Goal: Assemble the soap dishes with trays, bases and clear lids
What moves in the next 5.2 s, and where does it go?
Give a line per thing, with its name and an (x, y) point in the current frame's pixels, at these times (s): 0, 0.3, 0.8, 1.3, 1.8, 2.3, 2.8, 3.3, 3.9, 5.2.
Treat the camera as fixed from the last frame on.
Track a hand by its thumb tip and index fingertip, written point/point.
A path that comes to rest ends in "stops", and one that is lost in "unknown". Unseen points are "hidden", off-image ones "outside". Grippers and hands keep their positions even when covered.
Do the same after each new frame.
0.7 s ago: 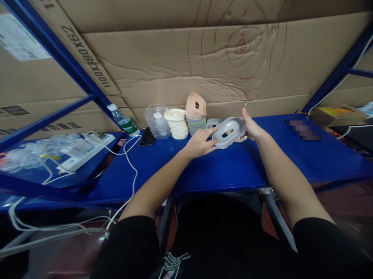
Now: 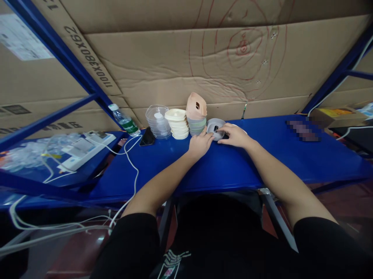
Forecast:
cream soap dish base: (243, 132) (243, 132) (243, 132) (232, 131) (240, 109) (225, 135) (216, 122) (171, 97) (175, 113) (175, 111)
left hand: (213, 137)/(212, 135) (215, 141)/(217, 132) (218, 149)/(220, 144) (217, 150)/(220, 145) (215, 144)/(219, 137) (216, 150)/(216, 135) (203, 134)/(204, 133) (167, 114)/(166, 108) (168, 119)/(171, 112) (204, 138)/(205, 137)
right hand: (218, 142)/(215, 132) (221, 133)/(215, 131) (221, 130)/(218, 122) (230, 141)/(233, 127) (239, 115)/(241, 112) (236, 113)/(221, 125) (229, 121)/(223, 122) (222, 124)/(220, 124) (219, 129)/(218, 127) (246, 109)/(242, 116)

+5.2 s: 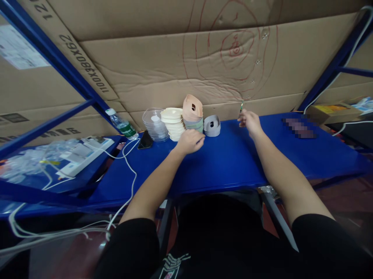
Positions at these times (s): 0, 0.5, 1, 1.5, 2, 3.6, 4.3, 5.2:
cream soap dish base: (171, 113) (171, 113) (171, 113) (171, 113) (171, 113) (170, 108) (152, 99) (215, 147)
left hand: (202, 139)/(203, 138) (209, 148)/(210, 142) (209, 148)/(209, 143) (197, 145)/(197, 141) (198, 147)/(197, 141) (172, 120)/(166, 115) (160, 119)/(160, 118) (204, 142)/(197, 149)
right hand: (242, 109)/(239, 115) (230, 130)/(235, 124) (230, 130)/(235, 124) (232, 133)/(235, 125) (233, 134)/(235, 127) (233, 135)/(234, 127) (233, 135)/(234, 127) (222, 136)/(220, 124)

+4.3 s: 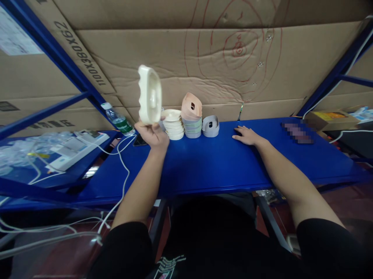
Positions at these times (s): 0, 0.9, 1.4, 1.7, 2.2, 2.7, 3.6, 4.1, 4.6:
gray slotted soap tray: (210, 125) (210, 125) (210, 125) (210, 125) (211, 126) (211, 126) (239, 111) (211, 132) (215, 142)
cream soap dish base: (150, 95) (212, 149) (214, 155) (214, 155) (216, 156) stops
left hand: (157, 117)/(157, 115) (201, 142)/(194, 150) (201, 149)/(196, 155) (202, 150)/(196, 155) (208, 152)/(206, 143) (211, 168)/(211, 141) (210, 152)/(210, 139) (209, 151)/(198, 124) (208, 157)/(205, 132)
right hand: (231, 137)/(233, 129) (220, 137)/(219, 125) (217, 136)/(214, 125) (218, 134)/(215, 126) (218, 133)/(217, 123) (220, 132)/(216, 127) (251, 110)/(246, 117) (229, 128)/(224, 134) (226, 152)/(216, 127)

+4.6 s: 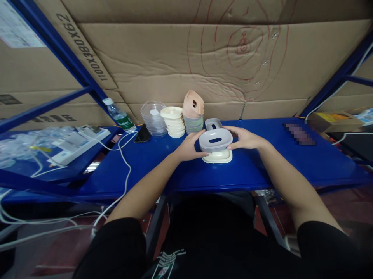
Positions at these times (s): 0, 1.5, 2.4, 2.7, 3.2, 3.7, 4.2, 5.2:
gray slotted soap tray: (216, 140) (215, 150) stops
clear lid with white sticker: (153, 112) (153, 112) (153, 111) (151, 111) (151, 113) (151, 110) (153, 111) (147, 104)
left hand: (209, 155)/(206, 130) (208, 163)/(209, 141) (156, 120)/(151, 116) (155, 119)/(150, 117) (156, 118)/(149, 115) (157, 119)/(148, 115) (160, 119)/(150, 115) (162, 117)/(138, 102)
right hand: (226, 151)/(218, 125) (226, 163)/(215, 142) (226, 161)/(215, 139) stops

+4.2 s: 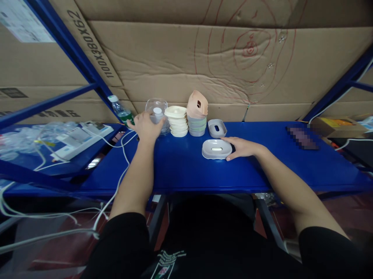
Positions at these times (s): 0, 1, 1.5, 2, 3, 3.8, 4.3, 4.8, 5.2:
gray slotted soap tray: (217, 149) (217, 149) (217, 149) (216, 150) (216, 150) (217, 150) (217, 149) (218, 150) (233, 147)
clear lid with white sticker: (157, 110) (152, 102) (143, 100) (175, 112) (216, 140) (217, 146) (217, 145) (218, 146) (233, 143)
left hand: (163, 118)/(154, 114) (166, 116)/(143, 101) (157, 112)/(133, 99) (179, 118)/(168, 119) (210, 141)/(206, 127) (210, 158)/(205, 139) (210, 158)/(207, 143) stops
right hand: (227, 161)/(218, 138) (227, 161)/(218, 138) (227, 161)/(218, 138) (219, 153)/(220, 120) (219, 153)/(216, 125) (222, 156)/(215, 136) (223, 159)/(216, 136) (224, 156)/(218, 147) (240, 151)/(235, 144)

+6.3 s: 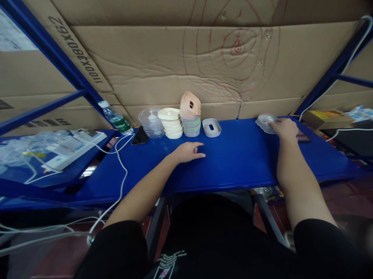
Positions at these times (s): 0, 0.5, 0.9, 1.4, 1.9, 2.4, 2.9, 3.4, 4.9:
clear lid with white sticker: (151, 118) (151, 118) (151, 118) (150, 119) (150, 118) (140, 106) (165, 100) (146, 115) (149, 117)
left hand: (205, 156)/(204, 146) (205, 156)/(204, 146) (204, 151)/(204, 144) (161, 123)/(156, 117) (156, 123)/(149, 120) (151, 117)/(143, 117) (170, 122)/(161, 119) (154, 120)/(144, 115) (176, 121)/(171, 114)
right hand: (269, 124)/(275, 122) (272, 121)/(278, 121) (268, 121)/(274, 116) (240, 126)/(241, 119) (233, 136)/(232, 128) (232, 137)/(232, 129) (232, 137)/(230, 127) (220, 142)/(217, 130) (220, 142)/(218, 129)

